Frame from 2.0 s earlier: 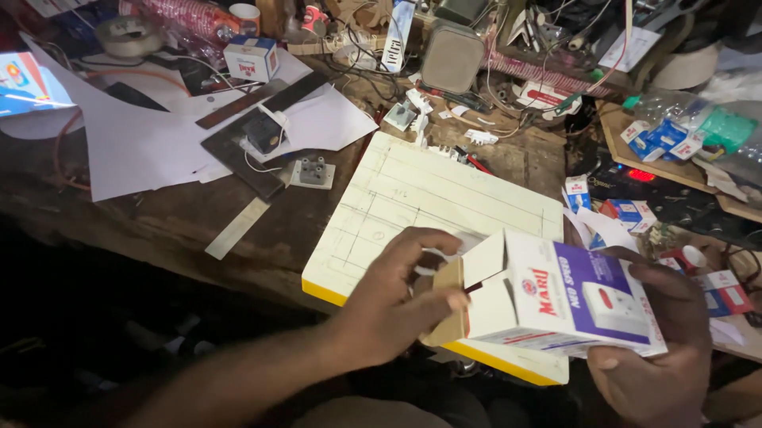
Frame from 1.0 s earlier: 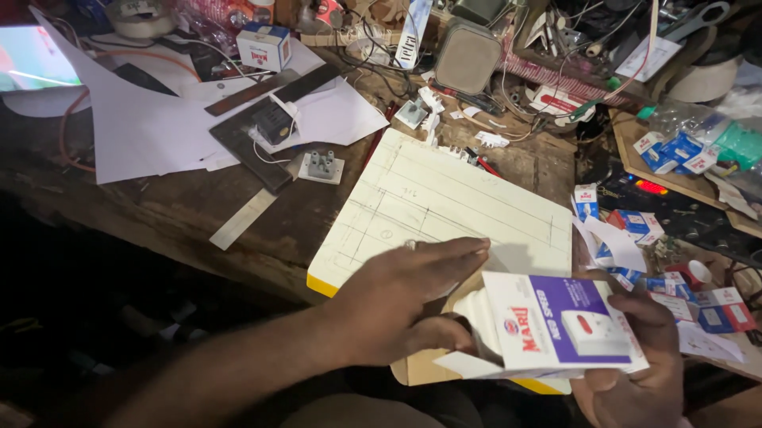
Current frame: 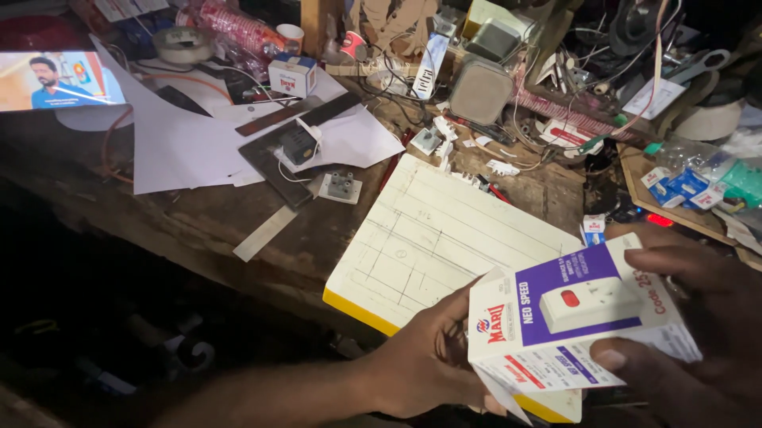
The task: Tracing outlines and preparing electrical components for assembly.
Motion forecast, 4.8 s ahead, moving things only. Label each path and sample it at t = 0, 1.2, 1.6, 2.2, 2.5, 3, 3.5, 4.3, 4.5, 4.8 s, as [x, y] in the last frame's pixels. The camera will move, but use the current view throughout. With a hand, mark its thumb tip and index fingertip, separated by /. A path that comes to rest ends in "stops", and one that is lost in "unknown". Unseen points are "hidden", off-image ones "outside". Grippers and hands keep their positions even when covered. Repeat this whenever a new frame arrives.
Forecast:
white and purple Maru switch carton: [577, 321] hidden hidden [443, 122] stops
white switch unit with red panel: [458, 342] [450, 346] [340, 247] [249, 216] [292, 215] [302, 210] [337, 220] [506, 281] [513, 279] [512, 287]
red pencil with black cap: [500, 196] [500, 196] [500, 196] [500, 196] [500, 189] [744, 240] outside outside outside outside
cream board with yellow edge: [458, 262] [458, 262] [458, 262] [458, 262] [458, 262] [458, 262] [464, 284] [461, 260] [464, 261] [466, 265]
left hand: [495, 400]/[516, 289] [436, 325]/[468, 335] [311, 241]/[352, 254] [201, 219]/[253, 208] [262, 227]/[299, 209] [272, 221]/[308, 217] [303, 228]/[336, 217] [501, 277]/[474, 279] [507, 281]/[475, 260] [499, 294]/[478, 241]

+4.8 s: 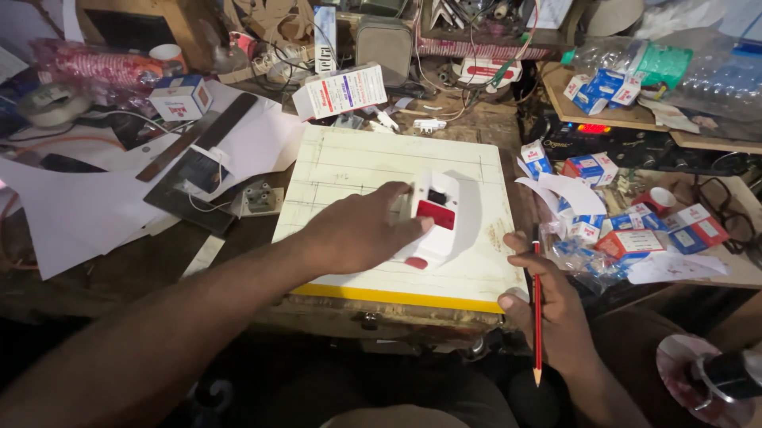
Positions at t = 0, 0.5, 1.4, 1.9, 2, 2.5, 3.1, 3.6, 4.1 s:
red pencil with black cap: [537, 311] [537, 313] [554, 329] [593, 329] [594, 326] [598, 328] [566, 306] [554, 298] [558, 290]
dark metal try square: [200, 146] [200, 146] [198, 149] [173, 139] [147, 127] [474, 200] [509, 247] stops
left hand: [424, 227]/[399, 186] [162, 179]/[154, 177] [230, 194]/[153, 153] [184, 197]/[166, 160] [171, 164]/[138, 141] [407, 283]/[455, 230] [479, 324]/[506, 293] [480, 320]/[502, 285] [478, 321]/[509, 288]
right hand: [502, 296]/[509, 263] [516, 296]/[522, 263] [522, 292]/[526, 261] [520, 291]/[521, 260] [520, 291]/[521, 261] [541, 287]/[544, 258] [525, 279]/[528, 250] [524, 277]/[527, 251] [522, 278]/[522, 252]

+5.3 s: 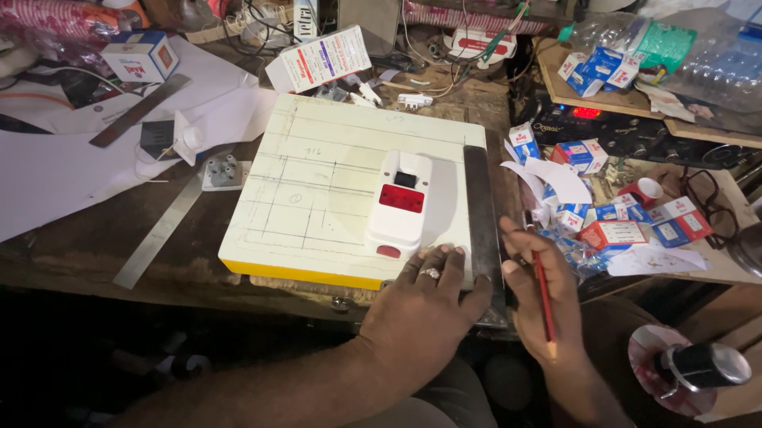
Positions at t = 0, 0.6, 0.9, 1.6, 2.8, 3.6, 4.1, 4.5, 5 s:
red pencil with black cap: [543, 291] [572, 301] [569, 306] [575, 304] [592, 252] [518, 206] [501, 158] [538, 222] [590, 231]
dark metal try square: [482, 234] [482, 233] [481, 233] [482, 233] [481, 232] [480, 230] [479, 231] [477, 232] [384, 171]
left hand: [457, 312]/[476, 272] [458, 312]/[476, 271] [457, 312]/[476, 270] [456, 314]/[477, 271] [456, 314]/[475, 271] [458, 311]/[475, 270] [458, 311]/[474, 271] [457, 313]/[474, 270] [341, 277]/[368, 209]
right hand: [505, 266]/[509, 239] [532, 269]/[541, 250] [527, 274]/[543, 255] [538, 270]/[546, 255] [567, 248]/[558, 224] [503, 210]/[500, 213] [485, 166]/[490, 171] [527, 231]/[514, 231] [581, 234]/[580, 214]

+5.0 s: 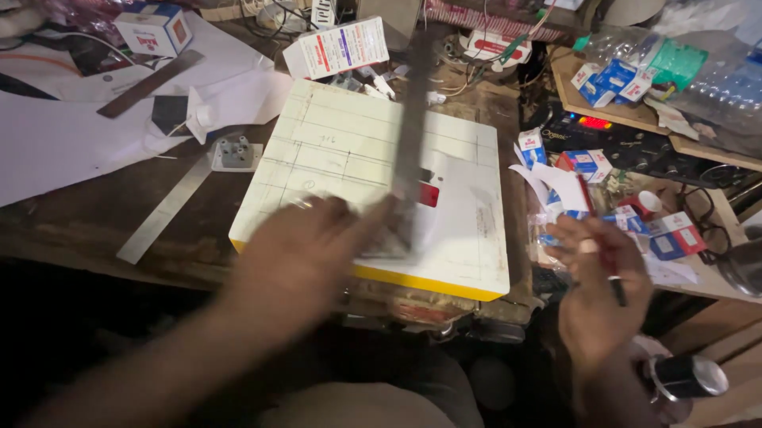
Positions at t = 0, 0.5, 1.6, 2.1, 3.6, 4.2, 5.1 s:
red pencil with black cap: [601, 241] [547, 242] [544, 248] [556, 265] [545, 295] [545, 292] [538, 208]
dark metal try square: [407, 166] [185, 119] [462, 234] stops
left hand: [355, 269]/[388, 202] [193, 205]/[171, 147] [425, 311]/[456, 275] [424, 310]/[456, 275] [423, 308]/[457, 272] [419, 308]/[455, 271] [426, 306]/[459, 274]
right hand: [592, 243]/[592, 224] [528, 254]/[534, 233] [523, 260]/[526, 239] [537, 271]/[549, 238] [547, 296]/[545, 290] [540, 291]/[544, 284] [527, 206]/[528, 201]

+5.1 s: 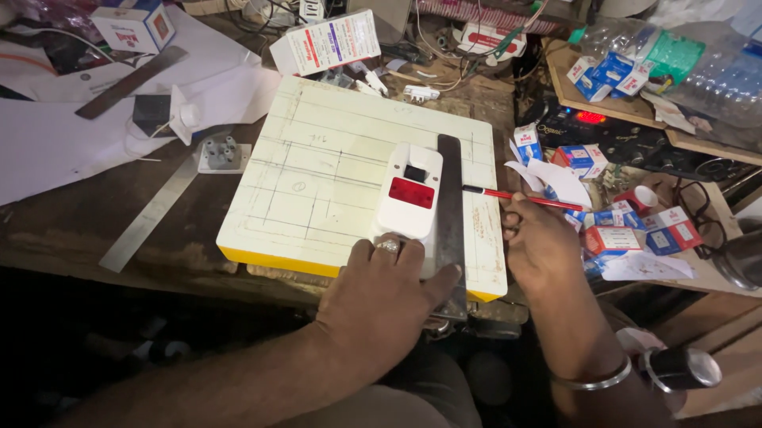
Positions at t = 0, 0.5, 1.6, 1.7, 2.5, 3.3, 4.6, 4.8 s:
red pencil with black cap: [526, 199] [528, 210] [527, 207] [524, 205] [534, 269] [559, 261] [535, 276] [533, 263]
right hand: [516, 197]/[516, 192] [520, 212]/[522, 211] [520, 209]/[524, 209] [516, 205]/[520, 205] [531, 275]/[538, 266] [561, 276]/[576, 225] [528, 278]/[535, 272] [524, 267]/[531, 261]

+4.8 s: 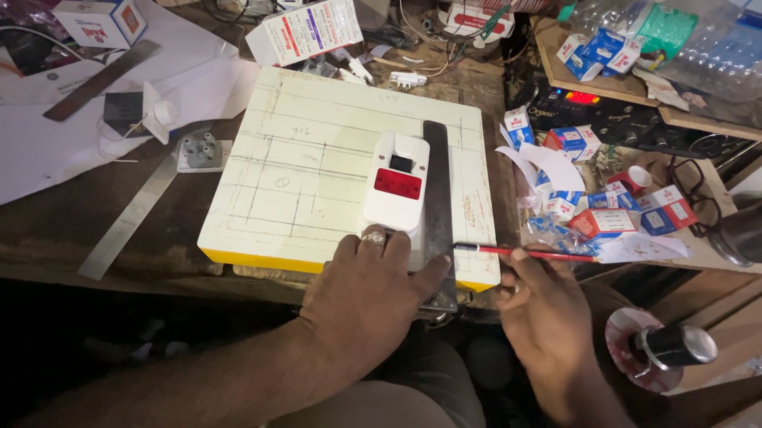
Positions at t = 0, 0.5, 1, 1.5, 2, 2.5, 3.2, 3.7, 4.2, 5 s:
red pencil with black cap: [526, 252] [516, 190] [516, 182] [532, 247] [544, 256] [549, 236] [529, 258] [534, 320] [501, 234] [557, 263]
dark metal try square: [438, 216] [439, 216] [440, 218] [440, 216] [439, 216] [438, 218] [439, 218] [438, 219] [439, 222] [201, 82]
left hand: [400, 297]/[437, 257] [400, 298]/[440, 259] [397, 301]/[437, 260] [401, 297]/[439, 257] [399, 298]/[438, 257] [398, 300]/[436, 260] [401, 300]/[435, 261] [402, 305]/[435, 262] [398, 307]/[439, 261] [181, 174]/[199, 130]
right hand: [518, 257]/[525, 251] [507, 191]/[507, 190] [505, 180]/[503, 179] [521, 250]/[530, 246] [542, 262]/[554, 234] [518, 221]/[510, 203] [494, 244]/[490, 233] [502, 295]/[497, 276] [476, 228]/[478, 207] [544, 250]/[529, 233]

